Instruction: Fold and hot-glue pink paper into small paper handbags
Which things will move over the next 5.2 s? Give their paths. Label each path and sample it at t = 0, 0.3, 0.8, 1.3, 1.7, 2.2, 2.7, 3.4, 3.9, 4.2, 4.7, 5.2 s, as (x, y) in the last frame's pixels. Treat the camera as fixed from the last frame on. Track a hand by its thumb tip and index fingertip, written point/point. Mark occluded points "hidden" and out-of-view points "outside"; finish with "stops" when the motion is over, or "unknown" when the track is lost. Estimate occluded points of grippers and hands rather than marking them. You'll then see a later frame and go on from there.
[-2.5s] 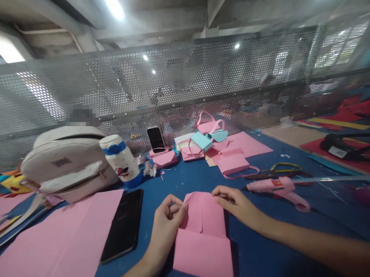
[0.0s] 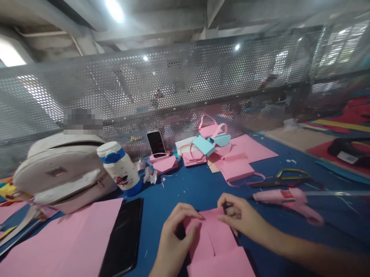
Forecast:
folded pink paper bag: (216, 249) (215, 252) (217, 258) (215, 257) (215, 257) (213, 260) (211, 259) (208, 260) (207, 266) (207, 264) (207, 267) (210, 266)
left hand: (197, 220)/(204, 221) (198, 219)/(199, 218) (205, 226)/(203, 231) (202, 226)/(201, 230) (202, 226)/(201, 230) (202, 227)/(202, 232) (201, 222)/(199, 227) (199, 223)/(198, 230) (202, 228)/(202, 235) (203, 228)/(204, 235) (207, 232)/(207, 238) (206, 233)/(204, 237)
right hand: (215, 217)/(221, 213) (215, 222)/(221, 213) (217, 215)/(219, 216) (217, 223)/(220, 215) (218, 223)/(214, 211) (219, 224)/(213, 220) (218, 229)/(209, 218) (217, 231)/(205, 216) (217, 231)/(208, 232) (216, 233)/(207, 235) (216, 236)/(210, 245) (215, 232)/(210, 228)

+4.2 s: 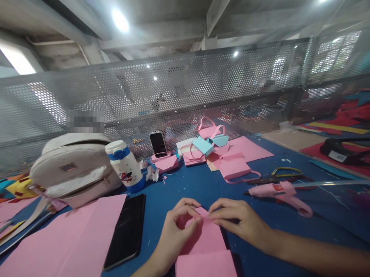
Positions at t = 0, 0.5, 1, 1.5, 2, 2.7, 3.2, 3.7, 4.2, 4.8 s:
folded pink paper bag: (205, 247) (205, 249) (207, 248) (207, 250) (206, 254) (210, 253) (214, 263) (214, 261) (212, 236) (216, 242)
left hand: (201, 216)/(202, 223) (205, 219)/(205, 225) (204, 221)/(202, 224) (208, 227)/(207, 230) (206, 224)/(205, 229) (202, 218)/(206, 222) (206, 222)/(208, 233) (202, 216)/(204, 227) (203, 215)/(203, 209) (205, 217)/(210, 218)
right hand: (213, 221)/(205, 222) (213, 224)/(208, 232) (212, 219)/(208, 217) (210, 224)/(212, 228) (209, 223)/(214, 229) (205, 225)/(210, 227) (210, 227)/(215, 234) (214, 227)/(222, 232) (219, 203)/(220, 207) (217, 213)/(209, 211)

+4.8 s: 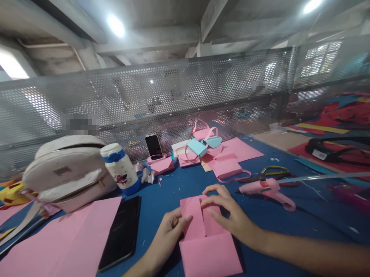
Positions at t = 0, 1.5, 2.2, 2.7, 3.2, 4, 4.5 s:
folded pink paper bag: (207, 237) (216, 252) (220, 257) (220, 252) (220, 250) (215, 249) (216, 251)
left hand: (197, 214)/(202, 216) (206, 223)/(200, 244) (210, 231)/(206, 250) (208, 225)/(206, 247) (203, 218)/(198, 244) (204, 217)/(200, 244) (207, 220)/(199, 247)
right hand: (208, 210)/(201, 209) (207, 223)/(208, 227) (206, 229)/(203, 233) (208, 216)/(206, 219) (206, 217)/(206, 219) (206, 212)/(208, 216) (206, 215)/(208, 217)

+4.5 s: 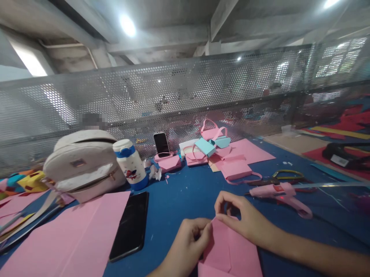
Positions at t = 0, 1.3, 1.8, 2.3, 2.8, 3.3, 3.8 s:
folded pink paper bag: (228, 252) (214, 224) (215, 224) (213, 224) (216, 225) (213, 225) (207, 225)
left hand: (218, 220)/(209, 246) (209, 215)/(195, 235) unknown
right hand: (216, 215)/(219, 217) (208, 214)/(213, 216) (207, 213)/(214, 218) (207, 210)/(216, 215) (207, 211)/(215, 216) (207, 214)/(213, 219) (208, 202)/(212, 209)

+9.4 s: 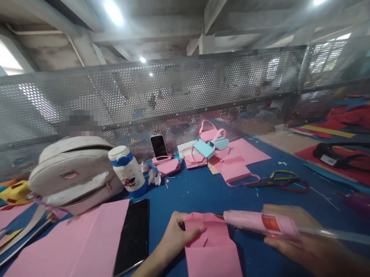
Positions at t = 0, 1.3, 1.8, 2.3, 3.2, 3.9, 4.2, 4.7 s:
pink hot glue gun: hidden hidden hidden (284, 212) (251, 192) stops
translucent glue stick: hidden hidden hidden (358, 185) (298, 181) (303, 185) stops

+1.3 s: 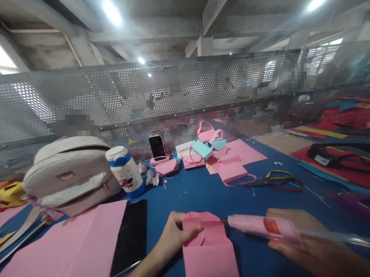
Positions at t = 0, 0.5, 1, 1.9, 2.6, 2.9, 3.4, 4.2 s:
pink hot glue gun: hidden hidden (278, 210) (247, 192) stops
translucent glue stick: hidden hidden (347, 183) (292, 180) (297, 184) (298, 186) (297, 186) (289, 179)

